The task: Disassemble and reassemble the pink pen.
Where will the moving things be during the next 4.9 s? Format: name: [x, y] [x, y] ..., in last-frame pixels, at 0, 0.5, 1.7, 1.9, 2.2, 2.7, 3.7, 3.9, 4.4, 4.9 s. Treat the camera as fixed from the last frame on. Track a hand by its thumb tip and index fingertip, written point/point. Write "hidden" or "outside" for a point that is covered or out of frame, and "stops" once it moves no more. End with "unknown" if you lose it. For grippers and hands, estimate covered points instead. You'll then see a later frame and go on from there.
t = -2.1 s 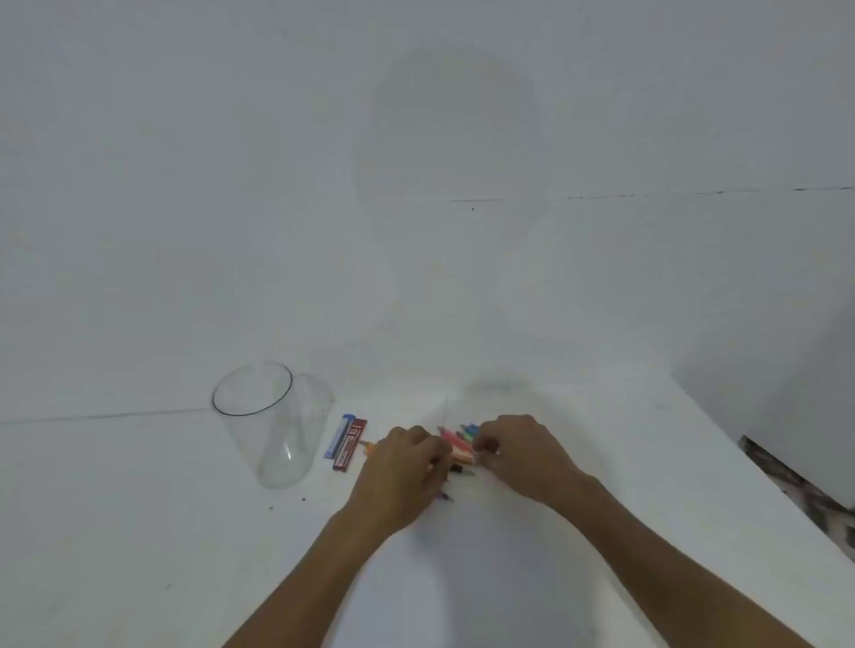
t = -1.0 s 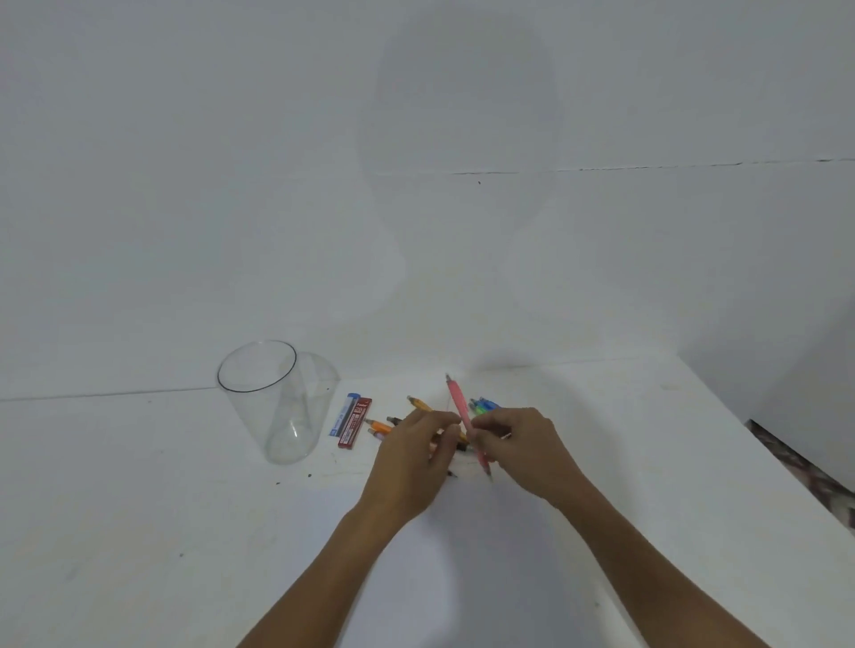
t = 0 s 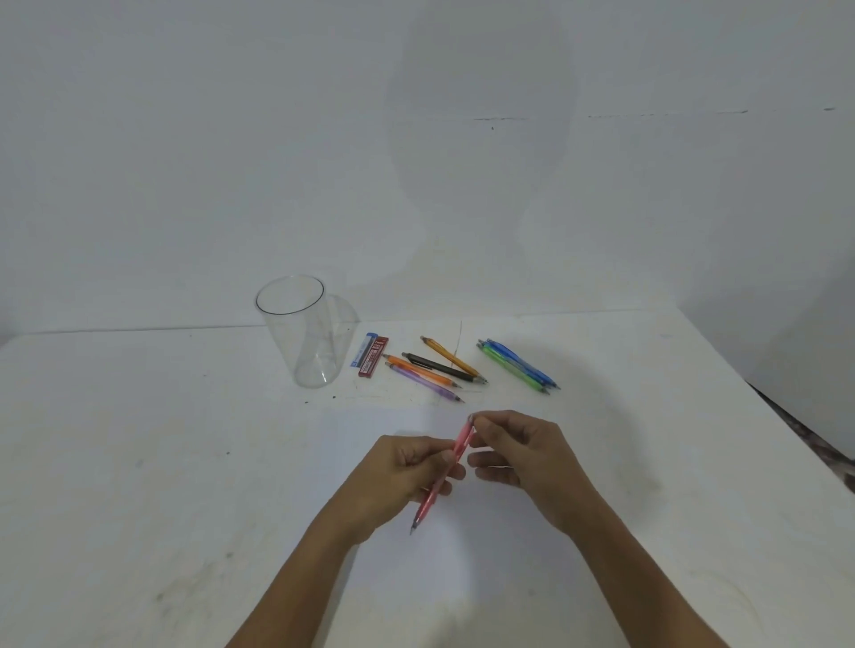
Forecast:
pink mechanical pen: [444, 473] [444, 458] [426, 452] [426, 453] [427, 454] [433, 456] [440, 464] [431, 466] [426, 461] [405, 467]
clear pen cap: [473, 417] hidden hidden hidden hidden hidden [474, 446] [474, 446] [474, 446] hidden
small dark pen eraser: hidden hidden [456, 440] [456, 441] [458, 441] [464, 451] [476, 472] stops
left hand: [446, 451]/[463, 453] [460, 446]/[467, 438] [446, 444]/[450, 430] [448, 445]/[451, 430] [449, 446]/[452, 431] [456, 450]/[463, 435] [456, 461]/[455, 437] [452, 460]/[448, 439] [452, 455]/[446, 429] [367, 374]/[369, 356]
right hand: [478, 424]/[467, 419] [470, 443]/[461, 438] [474, 441]/[475, 432] [473, 442]/[474, 432] [468, 439]/[470, 417] [470, 442]/[464, 438] [482, 464]/[478, 459] [482, 464]/[479, 456] [479, 453]/[475, 444] [437, 386]/[440, 390]

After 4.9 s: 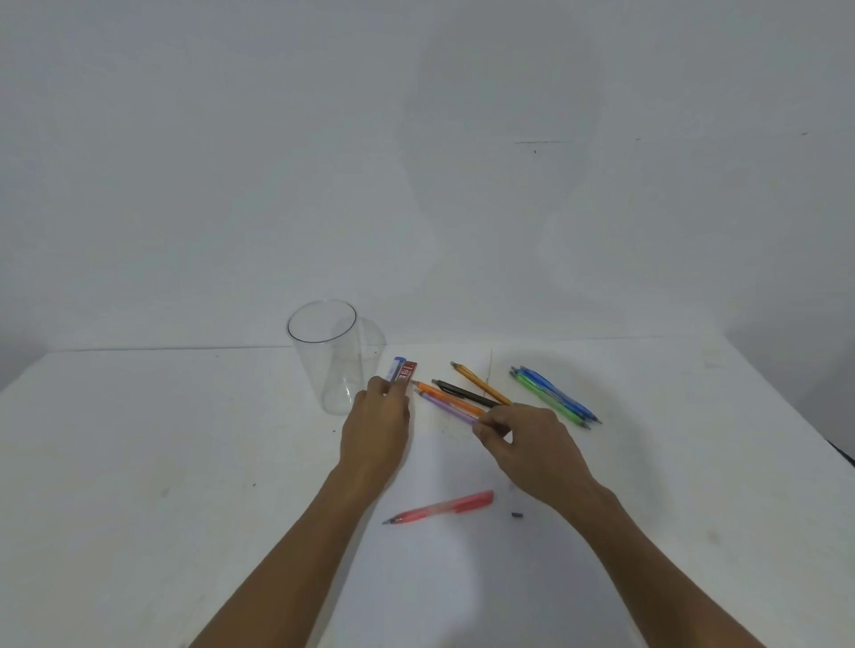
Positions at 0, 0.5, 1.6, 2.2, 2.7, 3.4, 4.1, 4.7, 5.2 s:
red lead refill case: [403, 378] [414, 375] [471, 444] [474, 456] [475, 448] [478, 434] [480, 420] [484, 421] [475, 410]
left hand: [398, 403]/[399, 383] [392, 405]/[397, 396] [466, 444]/[475, 432] [466, 445]/[479, 449] [468, 437]/[480, 442] [478, 426]/[473, 442] [475, 415]/[481, 418] [487, 415]/[497, 406] [465, 405]/[473, 416]
right hand: [475, 421]/[476, 424] [473, 414]/[473, 415] [487, 443]/[477, 424] [490, 463]/[477, 433] [491, 449]/[474, 431] [490, 447]/[475, 440] [492, 434]/[479, 426] [490, 432]/[472, 429] [490, 419]/[478, 409]

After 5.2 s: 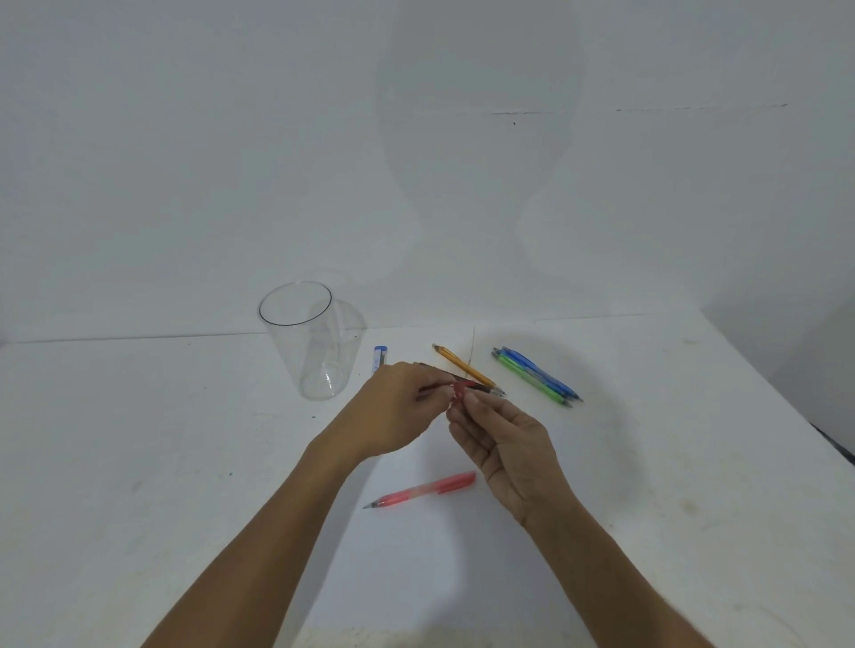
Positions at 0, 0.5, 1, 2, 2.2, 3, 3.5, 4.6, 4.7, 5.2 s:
red lead refill case: [456, 391] [466, 386] [459, 370] [463, 384] [464, 385] [461, 377] [459, 384] [442, 379] [442, 377] [469, 394]
left hand: [445, 386]/[454, 397] [461, 368]/[474, 363] [451, 366]/[469, 370] [458, 366]/[463, 368] [457, 368]/[464, 371] [452, 375]/[477, 366] [448, 382]/[473, 374] [437, 391]/[455, 379] [436, 389]/[457, 377] [449, 388]/[467, 381]
right hand: [471, 400]/[458, 390] [472, 395]/[455, 390] [475, 385]/[458, 375] [460, 397]/[444, 393] [462, 396]/[446, 391] [477, 387]/[462, 379] [462, 396]/[447, 395] [455, 389]/[449, 366] [455, 388]/[451, 367] [465, 395]/[445, 391]

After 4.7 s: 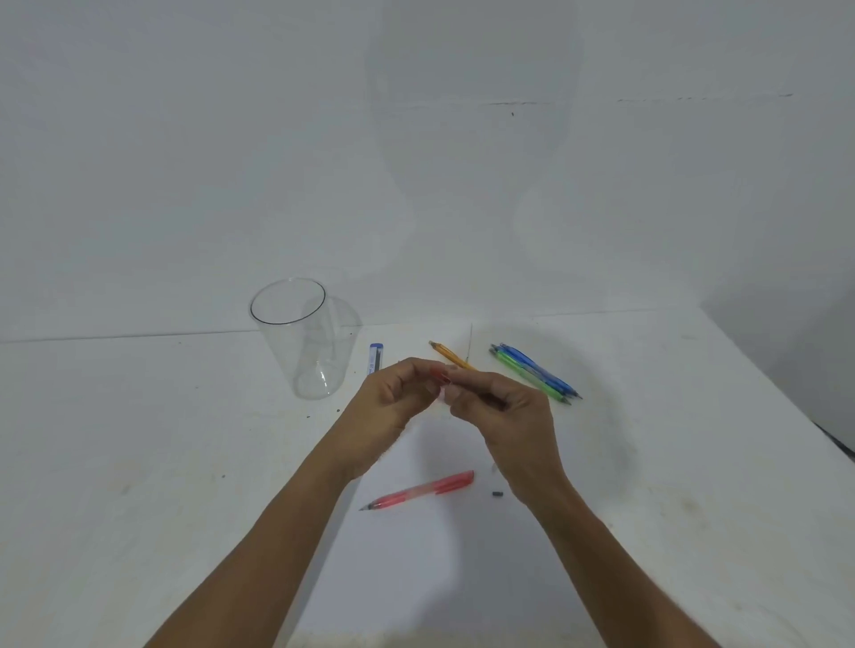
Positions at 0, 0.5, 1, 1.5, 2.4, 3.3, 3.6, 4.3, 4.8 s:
red lead refill case: [440, 377] [467, 394] [457, 388] [447, 382] [440, 386] [424, 387] [432, 388] [433, 396] [432, 397]
left hand: [433, 389]/[454, 376] [446, 388]/[464, 381] [443, 387]/[461, 381] [430, 384]/[456, 368] [430, 382]/[451, 367] [432, 384]/[438, 357] [444, 392]/[448, 363] stops
right hand: [453, 388]/[448, 366] [463, 394]/[443, 390] [470, 387]/[445, 385] [471, 385]/[454, 376] [499, 359]/[487, 356] [484, 366]/[474, 366] [485, 370]/[473, 368] [466, 378]/[462, 376] [491, 370]/[479, 370]

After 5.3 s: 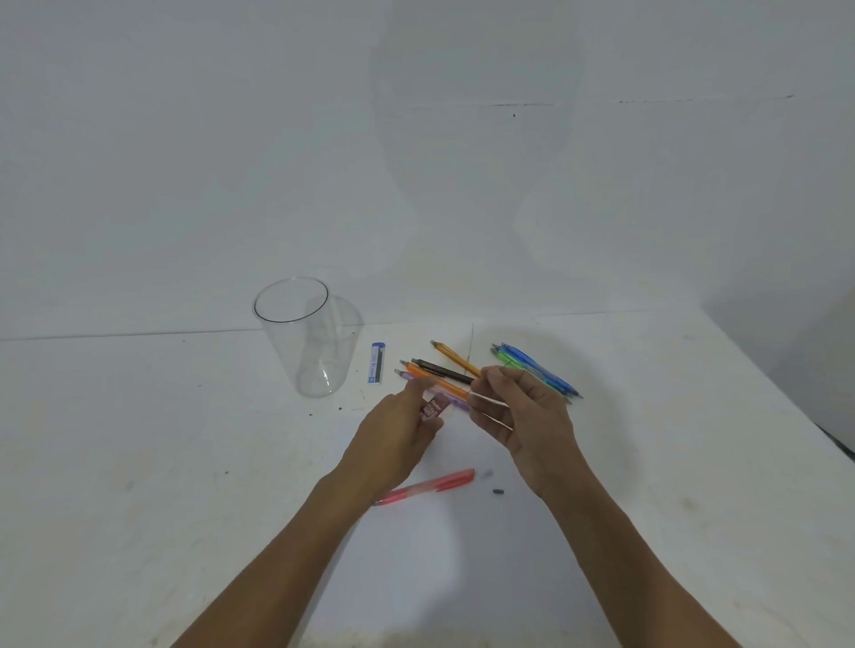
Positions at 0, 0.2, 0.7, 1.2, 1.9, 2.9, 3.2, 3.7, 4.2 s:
pink mechanical pen: [421, 488] [421, 488] [421, 488] [421, 488] [459, 486] [452, 416] stops
red lead refill case: [433, 408] [435, 420] hidden hidden [435, 445] stops
left hand: [440, 411]/[438, 378] [439, 422]/[446, 397] [463, 399]/[468, 398] [465, 424]/[468, 422] [473, 466]/[466, 447] [463, 415]/[467, 405] stops
right hand: [493, 372]/[480, 371] [492, 375]/[481, 375] [487, 383]/[476, 383] [475, 423]/[469, 411] [499, 434]/[499, 429] [489, 408]/[490, 395] [485, 407]/[487, 394] stops

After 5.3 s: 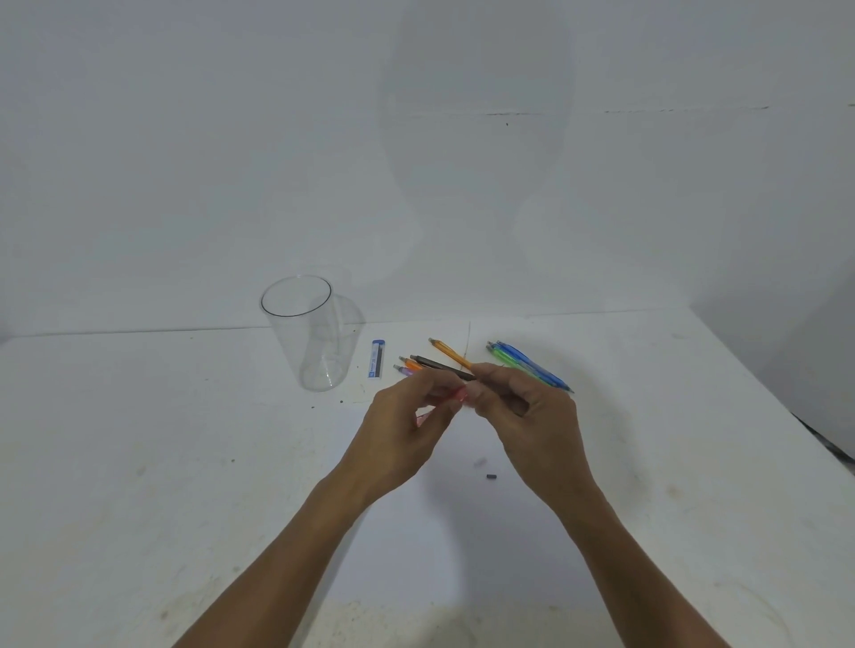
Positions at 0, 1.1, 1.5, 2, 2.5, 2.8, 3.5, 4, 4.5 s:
pink mechanical pen: [452, 399] [453, 447] [457, 454] [461, 445] [463, 443] [464, 440] [463, 438] [452, 446] [460, 440]
clear pen cap: [480, 462] [480, 462] [480, 462] [480, 462] hidden hidden hidden [478, 464] [485, 430]
small dark pen eraser: [492, 477] hidden hidden hidden [480, 430] [481, 426] [476, 429] [467, 436] [480, 429]
left hand: [461, 401]/[461, 386] [460, 442]/[459, 435] [465, 449]/[463, 440] [468, 440]/[469, 431] [470, 437]/[473, 429] [468, 434]/[472, 426] [466, 433]/[471, 423] [456, 439]/[459, 431] [466, 435]/[469, 425]
right hand: [473, 389]/[472, 366] [488, 457]/[485, 450] [485, 463]/[479, 460] [492, 422]/[485, 420] [489, 422]/[481, 419] [488, 422]/[480, 417] [483, 426]/[475, 421] [481, 457]/[474, 447] [488, 430]/[480, 419]

